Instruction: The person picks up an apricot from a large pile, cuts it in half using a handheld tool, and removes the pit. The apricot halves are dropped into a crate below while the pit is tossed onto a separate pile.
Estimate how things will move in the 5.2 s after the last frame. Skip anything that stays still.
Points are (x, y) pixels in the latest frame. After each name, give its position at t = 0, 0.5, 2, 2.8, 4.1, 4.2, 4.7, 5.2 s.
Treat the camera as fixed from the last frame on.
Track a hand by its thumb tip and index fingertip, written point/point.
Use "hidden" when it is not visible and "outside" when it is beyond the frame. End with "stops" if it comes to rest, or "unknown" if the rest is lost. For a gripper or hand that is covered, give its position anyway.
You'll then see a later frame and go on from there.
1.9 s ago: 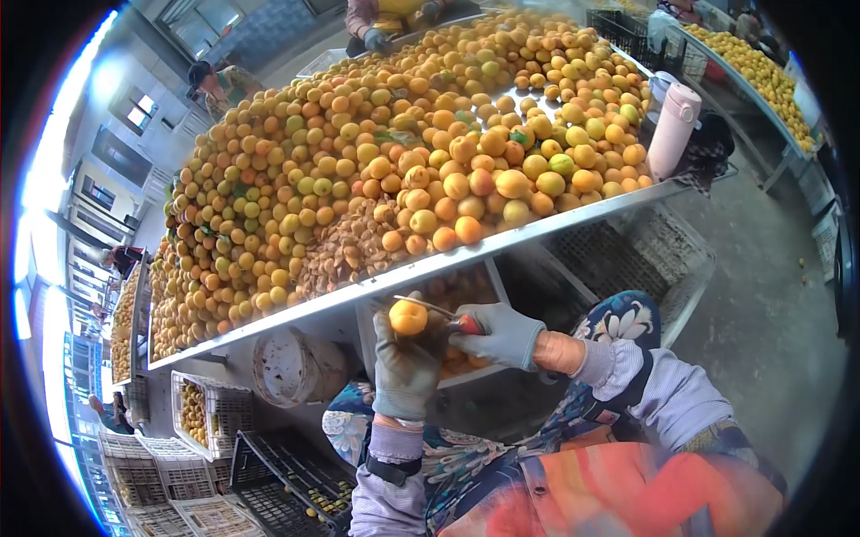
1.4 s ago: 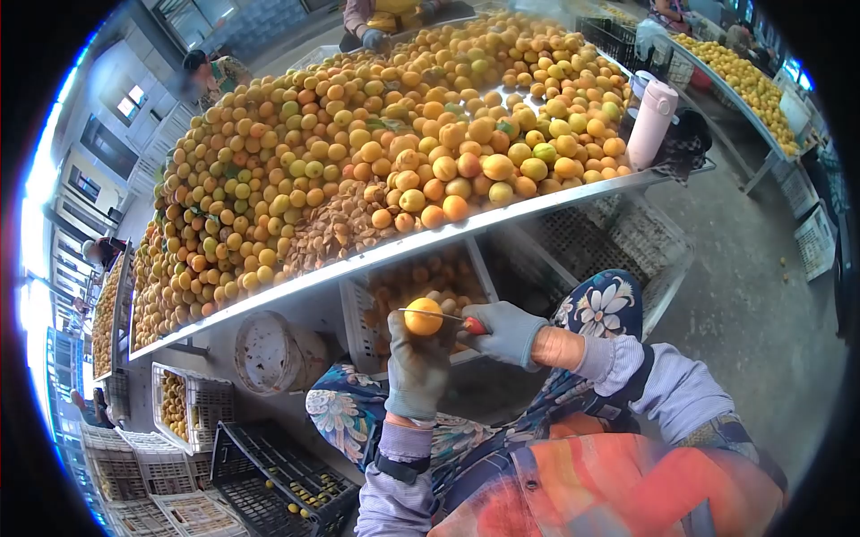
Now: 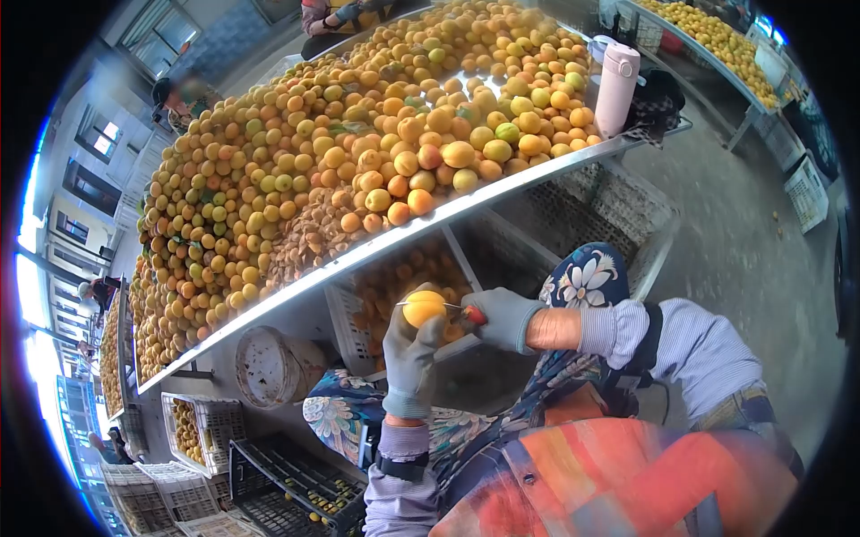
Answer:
red-handled curved pitting knife: (465, 310) (468, 319) (480, 335) (469, 324) (467, 327) (471, 312) (454, 267) (441, 263)
yellow-orange apricot: (425, 309) (424, 318) (435, 335) (422, 328) (424, 315) (416, 311) (442, 308) (423, 301)
left hand: (433, 313)/(426, 290) (437, 326)/(427, 291) (458, 349)/(452, 304) (445, 339)/(429, 315) (441, 322)/(417, 297) (435, 319)/(410, 296) (453, 320)/(424, 282) (420, 295)/(415, 286)
right hand: (466, 324)/(470, 318) (466, 334)/(471, 329) (478, 356)/(474, 353) (469, 340)/(476, 335) (468, 354)/(471, 352) (463, 324)/(462, 318) (437, 282)/(431, 284) (421, 272)/(424, 284)

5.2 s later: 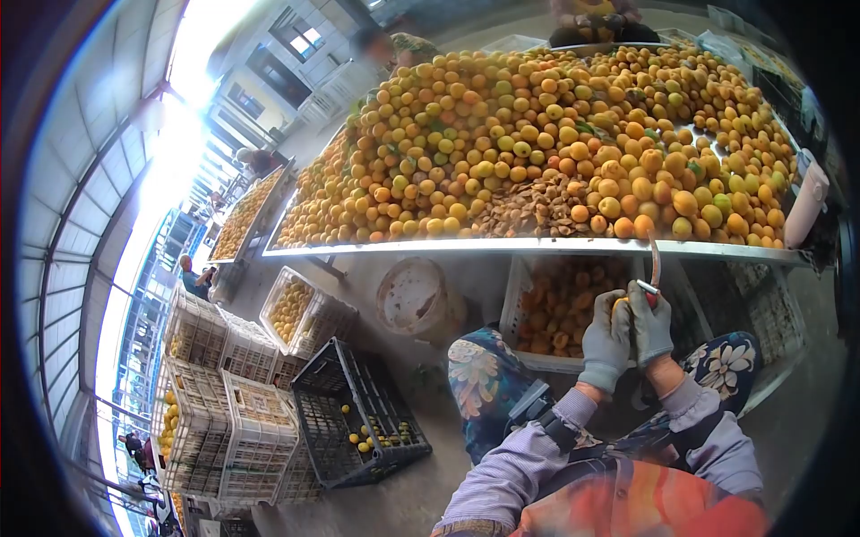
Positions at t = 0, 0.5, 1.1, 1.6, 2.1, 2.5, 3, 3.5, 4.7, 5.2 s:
red-handled curved pitting knife: (649, 286) (637, 290) (614, 297) (636, 289) (665, 289) (680, 281) (679, 285) (664, 296) (700, 268) (688, 274)
yellow-orange apricot: (621, 309) (621, 317) (604, 325) (613, 314) (593, 329) (626, 360) (633, 372) (633, 369) (547, 206) (535, 198)
left hand: (624, 302)/(619, 293) (609, 303)/(614, 310) (592, 305)/(615, 311) (577, 313)/(568, 298) (607, 347)/(596, 311) (637, 376)/(631, 341) (645, 385)/(640, 350) (642, 381)/(640, 353) (540, 188)/(552, 196) (530, 180)/(546, 193)
right hand: (632, 285)/(628, 296) (623, 293)/(625, 299) (603, 305)/(611, 303) (623, 286)/(613, 300) (644, 293)/(637, 293) (656, 286)/(643, 289) (660, 287)/(650, 295) (652, 298)/(641, 304) (683, 268)/(675, 274) (672, 273)/(665, 282)

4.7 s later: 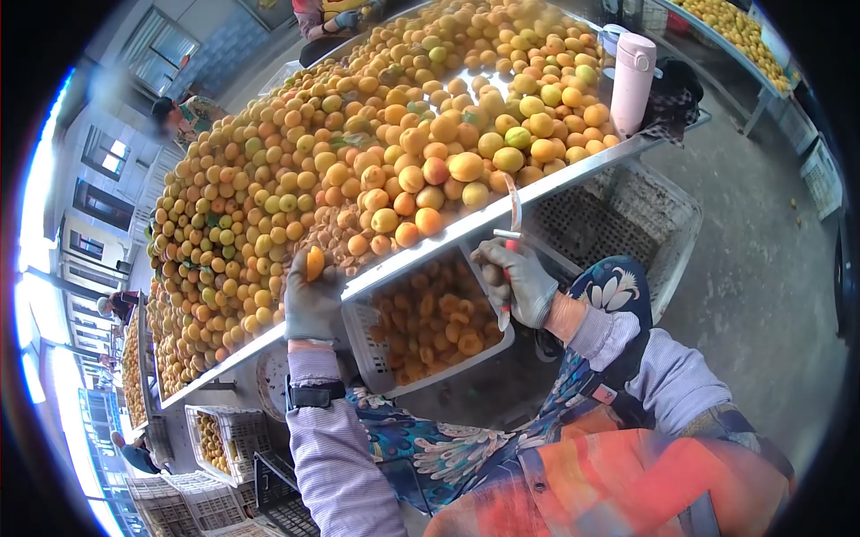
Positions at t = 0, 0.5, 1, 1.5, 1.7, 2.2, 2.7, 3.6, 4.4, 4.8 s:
red-handled curved pitting knife: (509, 235) (498, 248) (504, 243) (508, 242) (507, 242) (472, 292) (474, 346) (489, 351) (496, 349) (493, 343)
orange apricot: hidden hidden hidden (413, 137) (402, 137) (414, 299) (427, 352) (443, 349) (457, 340) (452, 328)
left hand: (298, 251)/(314, 251) (287, 248)/(310, 249) (379, 270)/(376, 262) (421, 143)/(401, 123) (408, 144)/(390, 125) (437, 312)/(395, 262) (441, 378)/(394, 316) (456, 366)/(429, 318) (470, 349)/(458, 313) (464, 329)/(456, 310)
right hand: (487, 247)/(480, 259) (476, 260)/(473, 273) (479, 258)/(479, 268) (487, 252)/(481, 265) (486, 253)/(477, 266) (460, 310)/(462, 315) (469, 370)/(482, 364) (474, 380)/(478, 379) (480, 375)/(482, 374) (477, 365)/(473, 362)

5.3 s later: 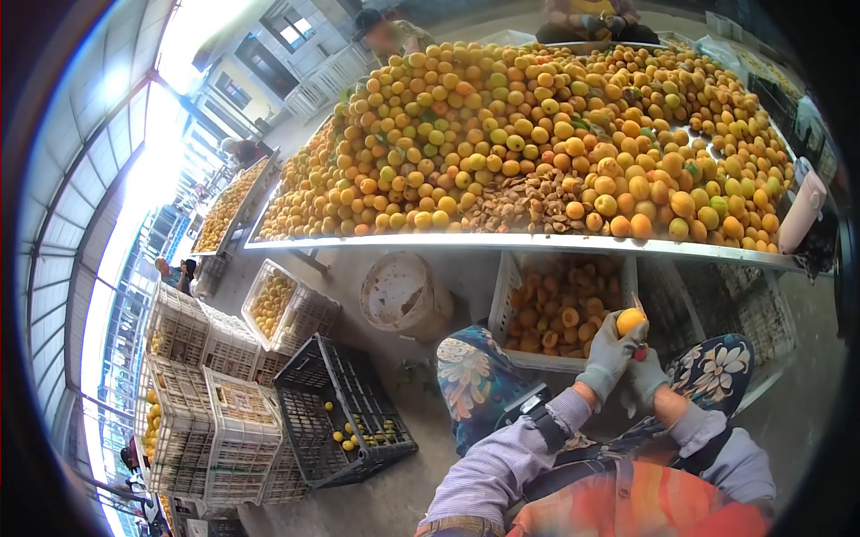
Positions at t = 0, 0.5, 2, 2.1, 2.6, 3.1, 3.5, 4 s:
red-handled curved pitting knife: (640, 346) (638, 342) (645, 296) (641, 296) (654, 288) (626, 280) (672, 278) (634, 337)
orange apricot: (630, 322) (631, 316) (622, 307) (616, 304) (594, 317) (563, 327) (601, 358) (601, 382)
left hand: (643, 325)/(632, 314) (637, 310)/(634, 314) (630, 308)/(621, 298) (617, 302)/(617, 305) (580, 300)/(609, 314) (544, 312)/(576, 313) (578, 323)/(614, 349) (610, 372)/(607, 364)
right hand: (617, 356)/(615, 352) (614, 356)/(610, 355) (632, 293)/(626, 304) (627, 289)/(623, 307) (640, 280)/(628, 296) (610, 278)/(607, 280) (650, 272)/(633, 291) (610, 341)/(605, 344)

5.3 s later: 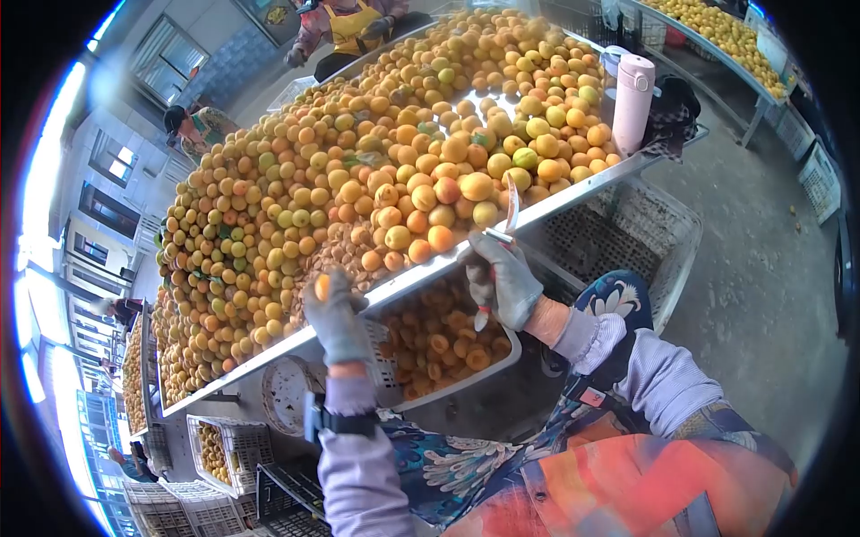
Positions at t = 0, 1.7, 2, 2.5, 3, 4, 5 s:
red-handled curved pitting knife: (501, 236) (476, 277) (472, 344) (481, 360) (477, 350) (476, 355) (462, 364)
large yellow-orange apricot: (476, 187) (436, 271) (438, 333) (450, 352) (456, 342) stops
left hand: (339, 270)/(333, 274) (462, 285)/(428, 245) (458, 348)/(425, 308) (468, 362)/(440, 327) (463, 351)/(448, 322) (464, 345)/(452, 327) (443, 342)/(454, 334)
right hand: (475, 236)/(472, 258) (462, 290)/(458, 298) (460, 364)/(462, 370) (472, 379)/(473, 376) (470, 375)/(474, 374) (466, 371)/(471, 370) (455, 395)/(464, 400)

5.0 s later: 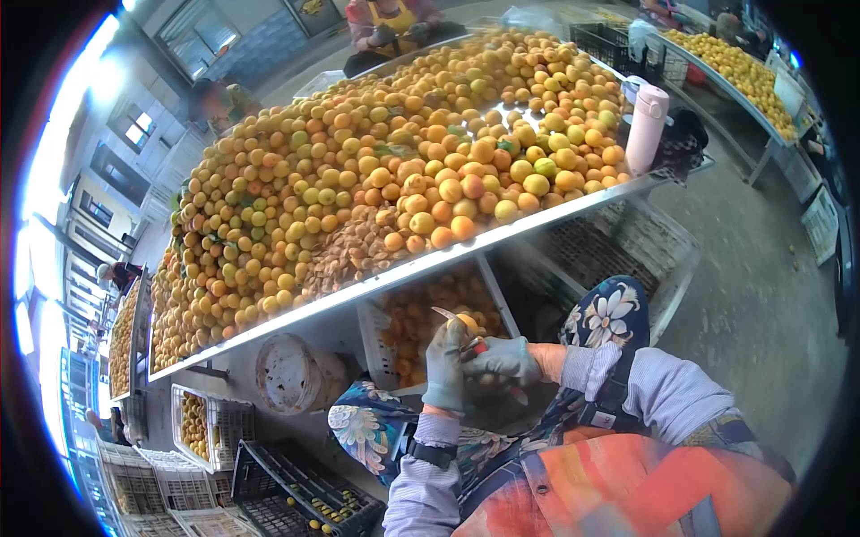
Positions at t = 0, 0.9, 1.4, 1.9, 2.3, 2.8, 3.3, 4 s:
red-handled curved pitting knife: (473, 342) (487, 301) (478, 297) (454, 319) (466, 281) (492, 282) (519, 274) (530, 273)
large yellow-orange apricot: (464, 325) (463, 325) (465, 323) (445, 338) (430, 350) (460, 362) (470, 362) (480, 350)
left hand: (456, 322)/(465, 318) (474, 319)/(460, 316) (463, 312)/(455, 313) (436, 322)/(461, 322) (400, 340)/(442, 333) (457, 361)/(443, 353) (466, 355)/(453, 348) (484, 346)/(488, 335)
right hand: (463, 371)/(471, 378) (467, 299)/(467, 312) (455, 299)/(454, 312) (440, 323)/(456, 319) (446, 283)/(447, 289) (457, 287)/(451, 309) (493, 269)/(482, 287) (507, 266)/(496, 282)

